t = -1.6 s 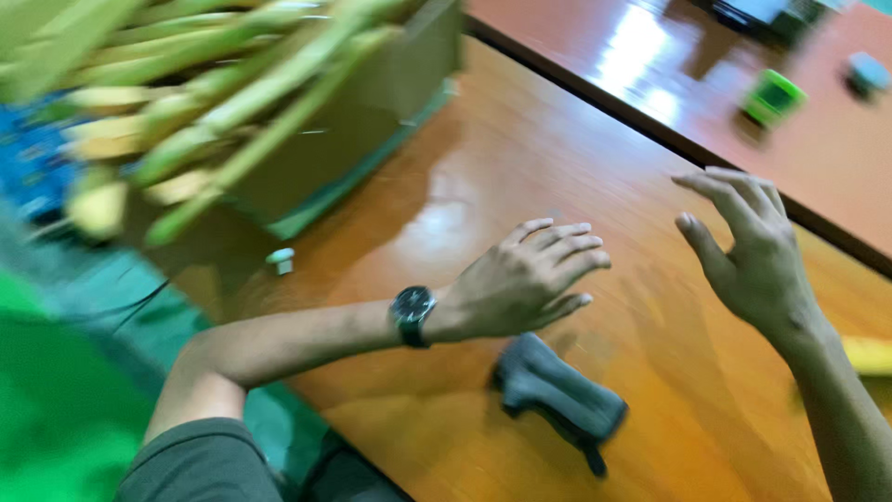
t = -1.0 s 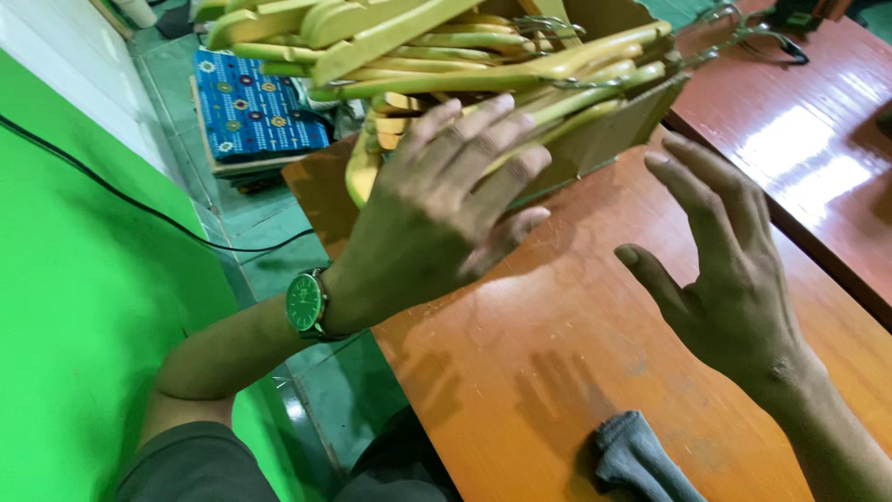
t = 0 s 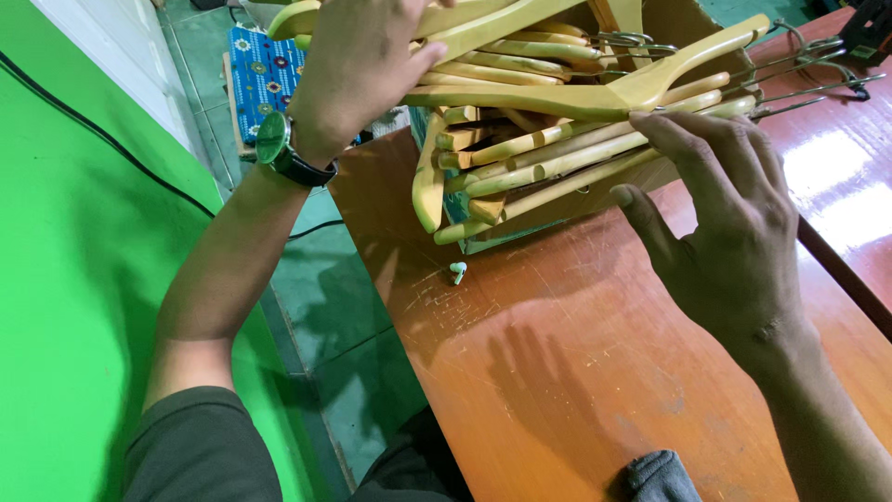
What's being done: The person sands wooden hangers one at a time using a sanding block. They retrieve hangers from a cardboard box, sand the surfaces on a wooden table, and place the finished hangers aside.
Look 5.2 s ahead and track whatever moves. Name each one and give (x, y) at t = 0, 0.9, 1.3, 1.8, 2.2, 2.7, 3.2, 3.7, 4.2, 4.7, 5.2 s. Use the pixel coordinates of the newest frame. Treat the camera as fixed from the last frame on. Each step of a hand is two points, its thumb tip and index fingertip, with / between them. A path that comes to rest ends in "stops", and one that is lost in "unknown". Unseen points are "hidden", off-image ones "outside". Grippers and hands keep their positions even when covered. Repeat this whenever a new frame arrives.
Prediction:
pale yellow wooden hanger: (509, 18) (515, 4) (659, 9) (819, 159) (850, 320) (889, 338) (771, 375) (763, 381) stops
dark grey sanding pad: (661, 481) (661, 481) (661, 481) (661, 481) (661, 481) (661, 481) (661, 481) (660, 469) (717, 382) (735, 385) (710, 382)
left hand: (446, 42)/(436, 0) (457, 41)/outside (460, 52)/(489, 24) (509, 142)/(533, 134) (562, 235)/(577, 229) (621, 352)/(673, 332) (623, 375)/(643, 350) (625, 375)/(643, 351) (623, 381)/(644, 355) (622, 390)/(642, 357) (617, 391)/(644, 362)
right hand: (623, 192)/(644, 122) (623, 199)/(648, 121) (741, 153)/(816, 95) (839, 138)/(887, 106) (846, 250)/(887, 221) (827, 379)/(865, 351) (769, 431)/(807, 406) outside/(648, 454) (701, 405)/(715, 372) (708, 408)/(716, 372) (696, 413)/(700, 377)

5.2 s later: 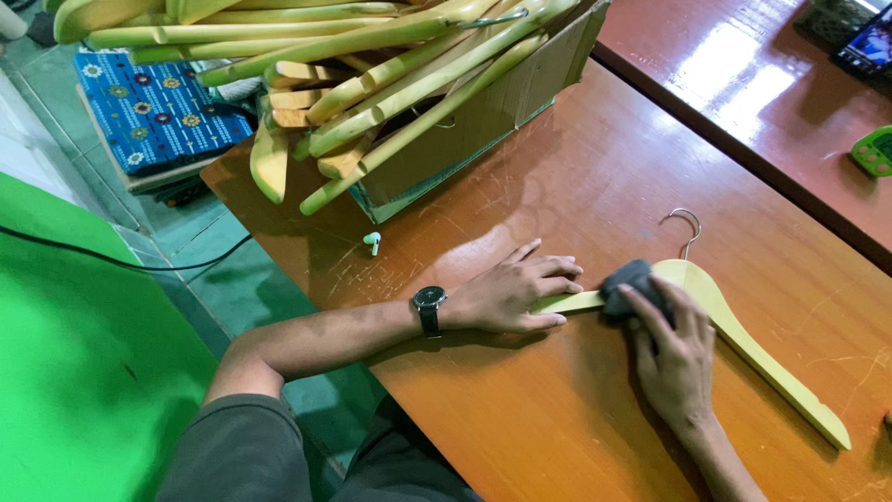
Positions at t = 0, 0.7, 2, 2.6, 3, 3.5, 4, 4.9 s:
dark grey sanding pad: (636, 293) (635, 293) (618, 297) (615, 305) (610, 306) (632, 294) (649, 291) (609, 299)
right hand: (638, 326)/(631, 290) (639, 326)/(627, 293) (622, 333)/(615, 293) (611, 343)/(615, 300) (604, 348)/(609, 303) (621, 331)/(623, 291) (628, 326)/(638, 283) (609, 339)/(612, 295)

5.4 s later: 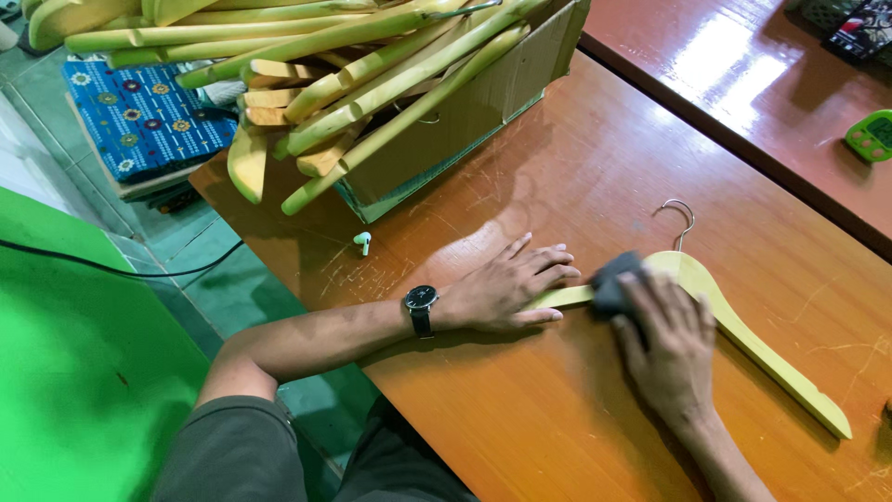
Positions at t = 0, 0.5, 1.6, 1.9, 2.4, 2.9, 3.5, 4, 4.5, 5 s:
dark grey sanding pad: (620, 286) (658, 280) (640, 276) (641, 279) (610, 286) (610, 285) (600, 295) (589, 304) (609, 286) (623, 282)
left hand: (559, 323)/(573, 276) (561, 321)/(573, 278) (559, 324)/(573, 256) stops
right hand: (617, 323)/(626, 278) (637, 311)/(659, 267) (628, 312)/(628, 274) (628, 314)/(626, 275) (615, 323)/(609, 286) (614, 322)/(608, 284) (611, 328)/(601, 293) (597, 342)/(584, 305) (609, 326)/(604, 287) (617, 319)/(618, 279)

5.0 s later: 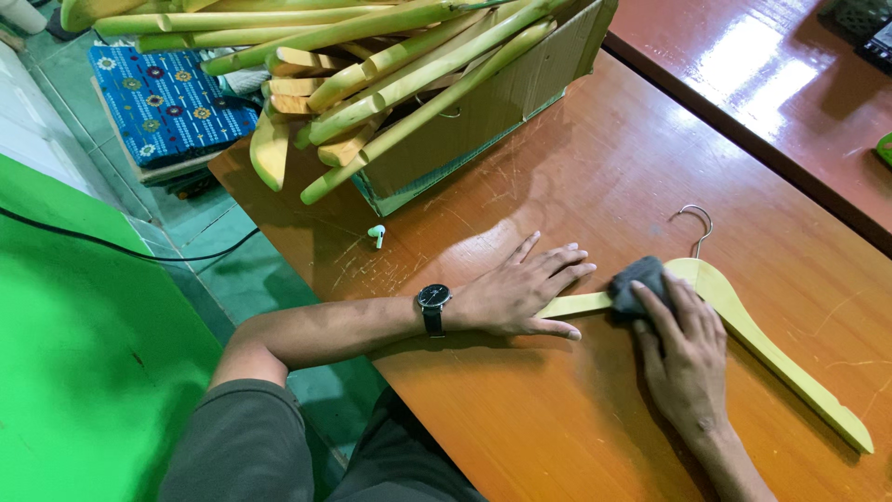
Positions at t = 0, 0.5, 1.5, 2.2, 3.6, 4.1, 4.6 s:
dark grey sanding pad: (640, 289) (601, 308) (640, 291) (630, 293) (615, 298) (570, 315) (561, 325)
left hand: (575, 341)/(587, 262) (576, 340)/(589, 262) (576, 337)/(589, 263) (577, 334)/(589, 264) (567, 323)/(578, 264) stops
right hand: (632, 326)/(635, 286) (608, 348)/(603, 307) (637, 326)/(619, 293) (619, 332)/(617, 293) (602, 332)/(609, 297) (575, 356)/(579, 320) (567, 358)/(565, 325)

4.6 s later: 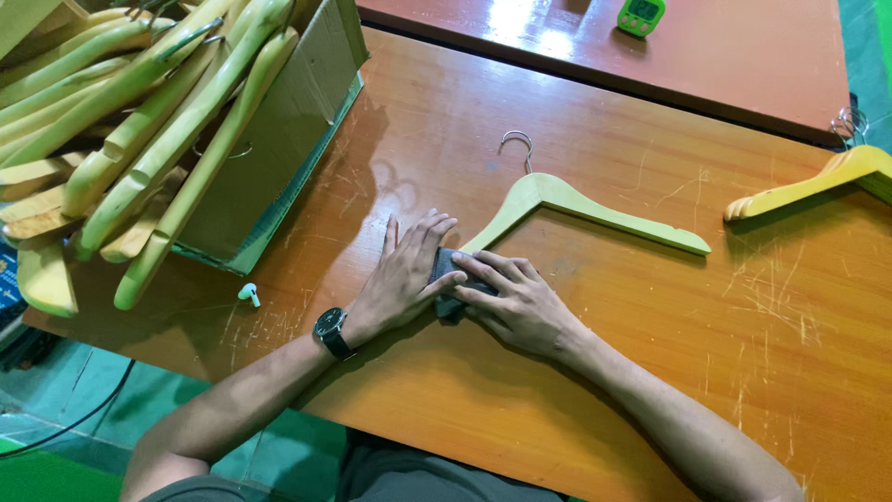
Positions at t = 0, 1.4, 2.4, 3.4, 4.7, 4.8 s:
dark grey sanding pad: (456, 283) (456, 269) (462, 258) (502, 227) (515, 212) (536, 196)
right hand: (475, 308)/(458, 281) (468, 302)/(457, 270) (474, 290)/(461, 258) (499, 259)/(495, 227) (515, 241)/(514, 206) (523, 232)/(529, 194)

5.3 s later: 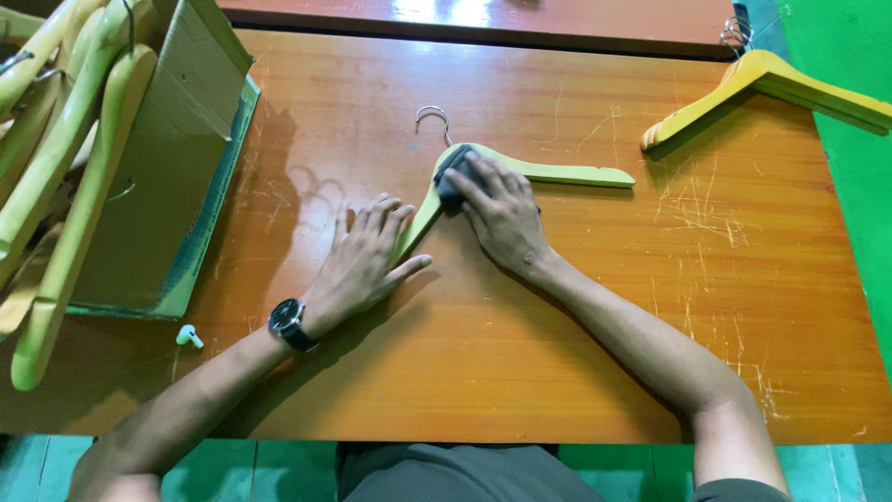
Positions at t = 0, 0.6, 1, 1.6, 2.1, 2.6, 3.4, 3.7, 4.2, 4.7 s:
dark grey sanding pad: (460, 177) (504, 171) (518, 172) (509, 180) (498, 185) (519, 178) (496, 182) (509, 175) (489, 188) (509, 175)
left hand: (428, 261)/(404, 208) (447, 252)/(433, 193) (443, 250)/(432, 189) (446, 267)/(453, 225) (447, 264)/(454, 222) (431, 239)/(426, 215) (442, 254)/(441, 218) stops
right hand: (464, 205)/(451, 171) (507, 200)/(501, 159) (522, 200)/(515, 166) (516, 208)/(509, 174) (509, 212)/(499, 180) (519, 204)/(516, 169) (503, 214)/(500, 173) (509, 206)/(510, 165) (502, 217)/(494, 179) (510, 203)/(507, 164)

